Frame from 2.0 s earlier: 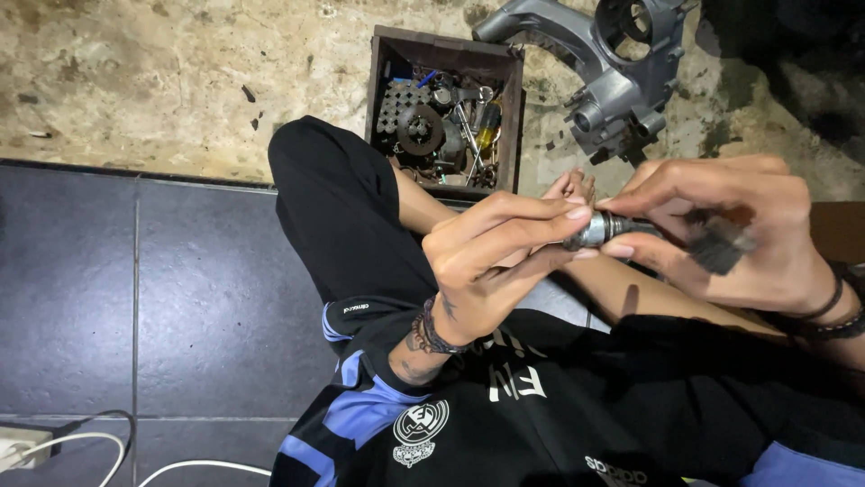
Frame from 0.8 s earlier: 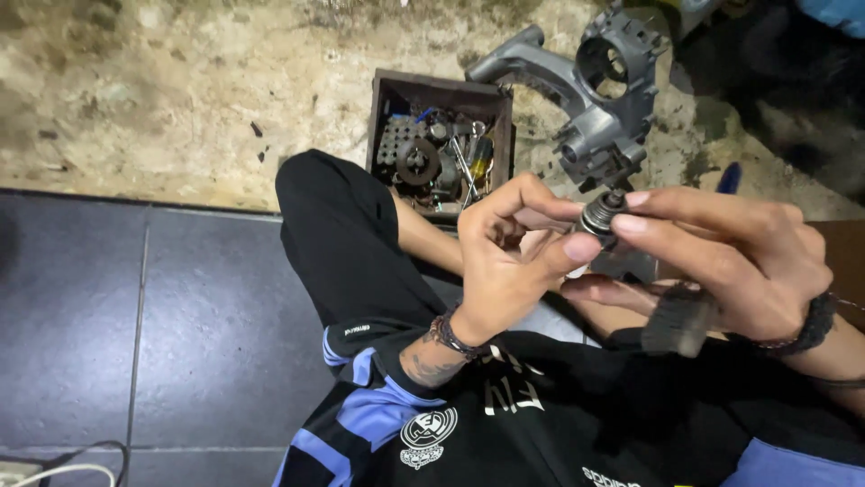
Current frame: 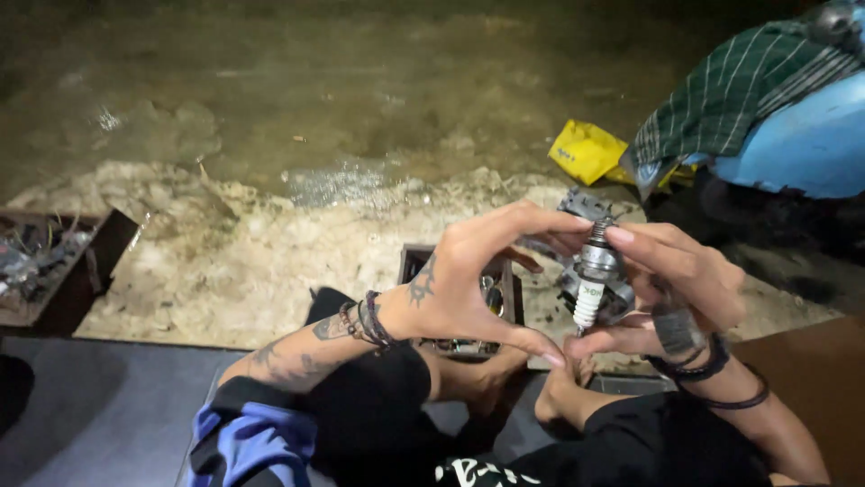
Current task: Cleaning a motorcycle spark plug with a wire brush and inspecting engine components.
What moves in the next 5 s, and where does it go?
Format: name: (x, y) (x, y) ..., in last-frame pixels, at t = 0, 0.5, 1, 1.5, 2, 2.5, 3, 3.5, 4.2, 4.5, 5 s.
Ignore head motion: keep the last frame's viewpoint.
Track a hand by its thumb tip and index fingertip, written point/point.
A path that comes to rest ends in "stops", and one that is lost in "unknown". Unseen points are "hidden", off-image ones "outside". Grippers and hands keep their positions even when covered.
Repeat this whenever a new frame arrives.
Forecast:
spark plug: (593, 271) (643, 276) (651, 278) (666, 286) (654, 251) (638, 261) (669, 265) (678, 286) (673, 306) (672, 284) (642, 252)
brush with clear and blue handle: (672, 318) (728, 324) (722, 336) (717, 358) (724, 292) (672, 314) (701, 332) (797, 323) (726, 359) (759, 325) (713, 286)
left hand: (563, 360)/(581, 225) (643, 355)/(640, 228) (626, 301)/(654, 213) (676, 290)/(700, 211) (654, 280)/(670, 212) (656, 295)/(674, 232) (664, 298)/(690, 254) (666, 306)/(661, 254) (678, 288)/(636, 278) (694, 308)/(628, 253) (648, 246)/(612, 217)
right hand: (566, 344)/(616, 238) (635, 367)/(661, 223) (600, 353)/(683, 240) (632, 330)/(702, 300) (637, 279)/(634, 251) (630, 268)/(653, 249) (665, 265)/(690, 241) (691, 294)/(694, 283) (660, 299)/(688, 284) (682, 279)/(680, 269) (654, 250)/(645, 264)

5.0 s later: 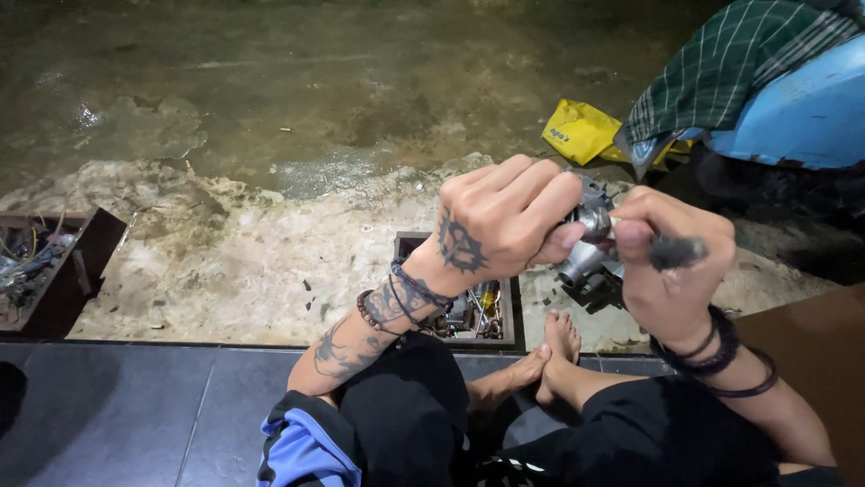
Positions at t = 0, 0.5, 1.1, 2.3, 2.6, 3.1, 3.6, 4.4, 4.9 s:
spark plug: (597, 223) (623, 209) (592, 169) (593, 208) (589, 223) (618, 267) (608, 286) (607, 323) (580, 288)
brush with clear and blue handle: (674, 252) (702, 252) (695, 217) (631, 228) (633, 228) (698, 229) (691, 268) (679, 242) (637, 245)
left hand: (589, 212)/(563, 192) (613, 217)/(581, 197) (585, 203)/(591, 173) (580, 220)/(577, 215) (573, 215)/(577, 243) (621, 281)/(635, 252) (614, 292)/(616, 271) (628, 330)/(626, 315) (598, 296)/(588, 276)
right hand: (613, 221)/(612, 238) (648, 209)/(640, 224) (654, 218)/(677, 139) (627, 240)/(674, 227) (637, 240)/(677, 221) (725, 228)/(741, 202) (700, 348)/(703, 274) (669, 331)/(687, 265) (647, 318)/(654, 253)

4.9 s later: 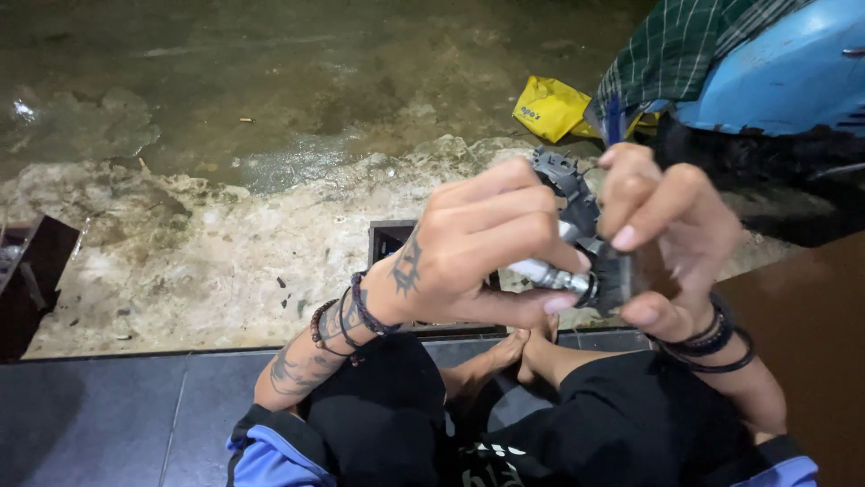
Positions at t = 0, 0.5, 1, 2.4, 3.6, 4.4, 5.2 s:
spark plug: (557, 279) (534, 275) (528, 277) (497, 119) (581, 187) (569, 152) (534, 149)
brush with clear and blue handle: (614, 230) (618, 228) (597, 200) (602, 208) (639, 174) (610, 170) (549, 203)
left hand: (576, 286)/(565, 267) (554, 286)/(552, 273) (541, 283)/(536, 267) (453, 126)/(524, 110) (571, 220)/(567, 184) (558, 169)/(560, 141) (530, 169)/(530, 144)
right hand: (627, 305)/(631, 237) (603, 317)/(623, 254) (566, 243)/(588, 203) (619, 245)/(631, 193) (629, 208)/(668, 182) (594, 213)/(632, 176) (534, 230)/(563, 198)

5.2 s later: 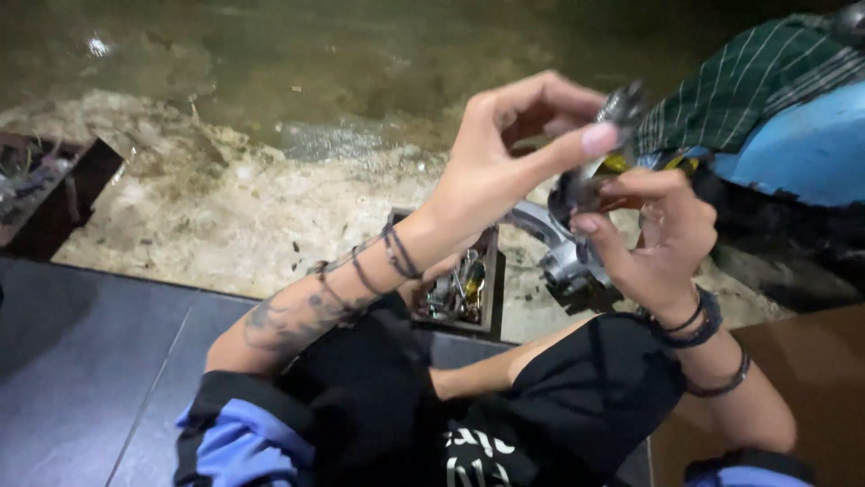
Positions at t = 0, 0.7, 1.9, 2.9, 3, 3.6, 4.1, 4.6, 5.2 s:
spark plug: (612, 129) (509, 186) (418, 218) (425, 175) (418, 164) (412, 151) (433, 179) (454, 210) (511, 236)
brush with clear and blue handle: (601, 192) (563, 187) (480, 217) (541, 184) (541, 181) (549, 140) (505, 241) (496, 237) (543, 234)
left hand: (605, 146)/(608, 124) (502, 179)/(518, 175) (405, 213)/(428, 209) (411, 174)/(438, 164) (403, 164)/(431, 157) (399, 151)/(431, 153) (421, 171)/(454, 164) (453, 228)/(452, 207) (505, 246)/(504, 228)
right hand: (580, 217)/(618, 189) (561, 192)/(571, 179) (495, 198)/(507, 189) (528, 160)/(515, 219) (528, 159)/(510, 214) (554, 135)/(536, 152) (503, 243)/(490, 264) (505, 224)/(493, 251) (550, 227)/(535, 248)

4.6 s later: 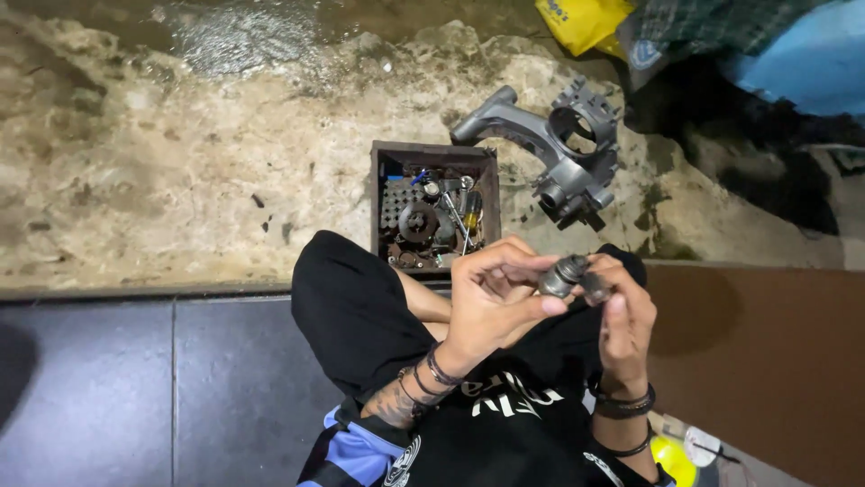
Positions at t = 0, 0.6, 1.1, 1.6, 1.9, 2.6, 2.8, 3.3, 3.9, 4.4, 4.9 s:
spark plug: (562, 276) (628, 307) (676, 333) (647, 340) (629, 339) (594, 313) (599, 309) (654, 323) (691, 291) (597, 289) (419, 237)
brush with clear and blue handle: (599, 291) (660, 295) (701, 320) (691, 328) (662, 315) (637, 307) (631, 312) (664, 288) (696, 307) (661, 279) (545, 245)
left hand: (566, 315)/(553, 262) (622, 326)/(617, 290) (665, 340)/(665, 325) (641, 366)/(633, 329) (634, 357)/(625, 320) (595, 336)/(584, 303) (598, 332)/(591, 299) (655, 349)/(645, 305) (676, 296)/(688, 287) (602, 296)/(594, 282) (421, 226)/(424, 235)
right hand: (623, 293)/(584, 294) (690, 316)/(632, 288) (743, 340)/(664, 313) (728, 349)/(650, 317) (687, 336)/(632, 312) (655, 330)/(614, 300) (646, 335)/(611, 297) (690, 306)/(643, 279) (728, 322)/(665, 301) (672, 290)/(641, 278) (535, 253)/(537, 255)

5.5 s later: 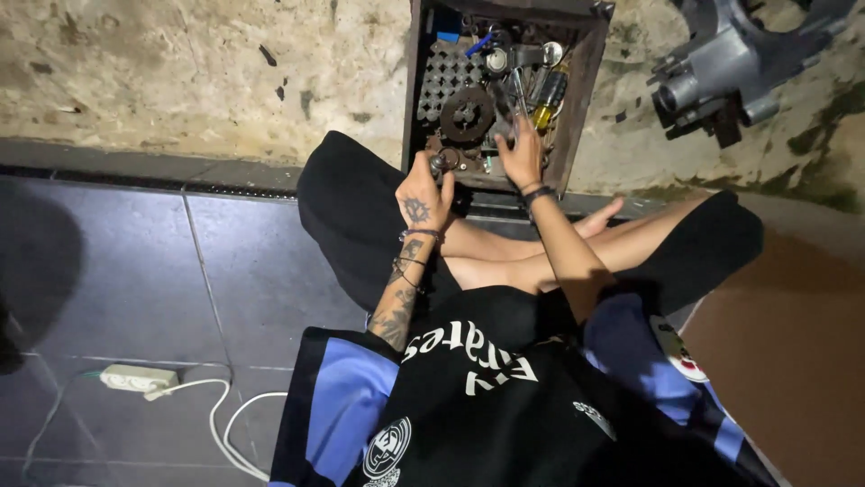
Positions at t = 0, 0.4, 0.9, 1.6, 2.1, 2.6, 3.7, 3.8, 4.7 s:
spark plug: (438, 164) (442, 166) (444, 161) (447, 163) (447, 163) hidden (461, 167) stops
brush with clear and blue handle: (511, 119) (495, 113) (587, 116) (580, 110) (516, 124) (562, 152) (580, 166) (577, 164) (632, 160)
metal disc with splined hole: (466, 116) (470, 125) (563, 95) (552, 108) (545, 115) stops
grey metal engine part: (496, 122) (496, 122) (496, 122) (496, 122) (507, 122) (535, 152) (558, 163) (553, 167) (596, 220)
left hand: (449, 170)/(438, 158) (449, 170)/(439, 162) (449, 168)/(440, 157) (444, 176)/(440, 158) (452, 168)/(446, 163) (457, 159)/(459, 153) (586, 220)/(592, 203) (650, 275)/(661, 256) (627, 343)/(618, 273)
right hand: (496, 135)/(509, 119) (476, 126)/(487, 121) (565, 114)/(575, 117) (556, 130)/(578, 120) (491, 142)/(519, 130) (538, 168)/(552, 160) (554, 181)/(565, 176) (553, 179)/(564, 173) (579, 185)/(595, 164)

